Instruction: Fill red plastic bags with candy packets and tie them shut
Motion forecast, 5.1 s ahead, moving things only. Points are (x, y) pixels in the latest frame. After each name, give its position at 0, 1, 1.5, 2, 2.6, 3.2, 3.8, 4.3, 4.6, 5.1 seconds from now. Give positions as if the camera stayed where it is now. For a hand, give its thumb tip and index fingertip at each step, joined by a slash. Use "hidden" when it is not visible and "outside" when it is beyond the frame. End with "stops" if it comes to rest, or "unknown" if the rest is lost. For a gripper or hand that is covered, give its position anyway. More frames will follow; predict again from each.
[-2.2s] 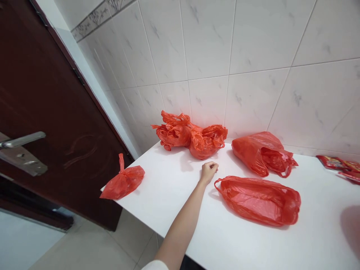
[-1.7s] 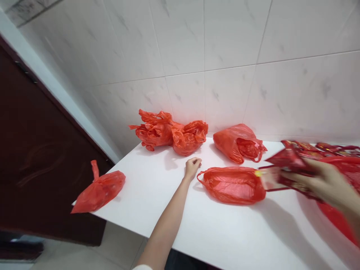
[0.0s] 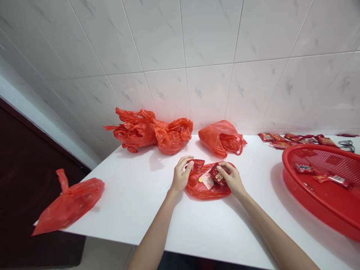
red candy packet with gold print: (196, 167) (210, 177) (214, 177) (216, 175) (215, 174) (213, 172) (209, 176) (211, 173) (213, 174) (210, 169)
left hand: (193, 161)/(195, 161) (211, 174)/(212, 173) (211, 171)/(212, 175) (209, 174)/(209, 179) (208, 172)/(208, 178) (205, 169)/(208, 172) (204, 168)/(207, 170) (202, 167)/(209, 171) (213, 178)/(213, 181) (212, 175)/(213, 172)
right hand: (217, 166)/(217, 168) (216, 169)/(217, 170) (221, 166)/(223, 169) (224, 165)/(227, 168) (222, 165)/(223, 168) (219, 168)/(215, 170) (218, 168)/(211, 173) (216, 172)/(218, 166) (217, 171)/(220, 165) (217, 171)/(217, 173)

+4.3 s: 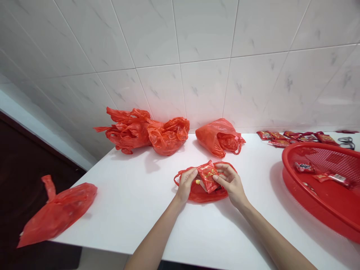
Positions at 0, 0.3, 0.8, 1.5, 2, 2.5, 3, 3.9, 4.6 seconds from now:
red candy packet with gold print: (208, 176) (210, 176) (207, 172) (214, 181) (209, 178) (208, 177) (208, 177) (209, 180) (210, 182)
left hand: (198, 169)/(206, 173) (211, 180)/(211, 184) (209, 178)/(210, 175) (212, 183)/(214, 179) (204, 172)/(207, 170) (201, 171)/(205, 169) (201, 171)/(204, 169) (204, 173)/(207, 172) (207, 176)/(209, 173)
right hand: (213, 175)/(216, 167) (214, 173)/(218, 167) (214, 173)/(214, 176) (217, 170)/(216, 171) (216, 171)/(216, 179) (217, 172)/(217, 181) (216, 172)/(217, 181) (216, 173)/(215, 180) (215, 174)/(215, 174)

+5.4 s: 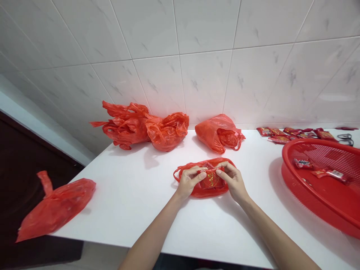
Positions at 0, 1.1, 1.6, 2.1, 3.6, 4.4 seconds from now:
red candy packet with gold print: (210, 178) (211, 177) (208, 174) (212, 168) (205, 168) (206, 168)
left hand: (207, 173)/(209, 170) (205, 169)/(207, 171) (201, 166)/(203, 166) (207, 172)/(210, 171) (199, 165)/(203, 165) (201, 166)/(204, 165)
right hand: (216, 170)/(216, 170) (217, 168)/(218, 169) (218, 166)/(219, 169) (223, 163)/(223, 166) (215, 167)/(215, 173) (216, 167)/(215, 173)

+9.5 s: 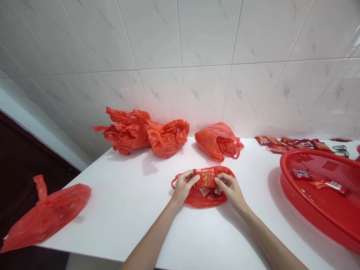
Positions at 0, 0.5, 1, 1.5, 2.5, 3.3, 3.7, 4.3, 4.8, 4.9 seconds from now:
red plastic bag: (205, 193) (205, 193) (204, 187) (202, 176) (202, 179) (209, 187) (218, 210) (207, 230) (209, 202) (209, 210)
bunch of red candy packets: (209, 192) (209, 192) (207, 183) (206, 180) (207, 176) (207, 176) (207, 176) (207, 176) hidden hidden
red candy packet with gold print: (205, 178) (202, 179) (198, 193) (193, 184) (194, 186) (194, 186) (194, 186) (194, 186) hidden hidden
left hand: (202, 176)/(202, 175) (196, 173)/(198, 176) (196, 184)/(197, 170) (198, 185)/(198, 163) (174, 179)/(170, 168) (179, 137)/(178, 142) (208, 143)/(202, 154) (155, 215)/(173, 159) (163, 161)/(159, 177) (168, 157)/(159, 172)
right hand: (214, 177)/(215, 183) (217, 174)/(217, 180) (211, 183)/(212, 173) (207, 191)/(201, 178) (222, 174)/(228, 161) (245, 134)/(247, 133) (227, 141)/(224, 136) (259, 231)/(238, 161) (240, 162)/(224, 167) (238, 162)/(226, 170)

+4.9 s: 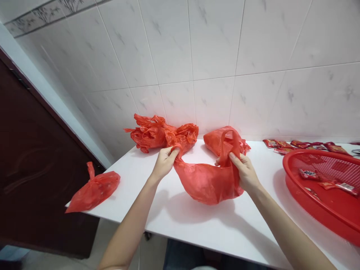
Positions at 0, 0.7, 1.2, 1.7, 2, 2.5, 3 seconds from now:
red plastic bag: (209, 181) (211, 179) (215, 190) (215, 191) (216, 192) (211, 188) (210, 193)
left hand: (181, 146)/(174, 158) (188, 143)/(190, 142) (215, 153)/(218, 147) (214, 154)/(215, 145) (213, 174)/(216, 177) (207, 162)/(210, 157) (205, 160)/(206, 164)
right hand: (233, 150)/(225, 159) (230, 149)/(231, 162) (213, 158)/(215, 163) (215, 154)/(222, 170) (217, 153)/(213, 160) (211, 166)/(207, 169) (213, 173)/(203, 162)

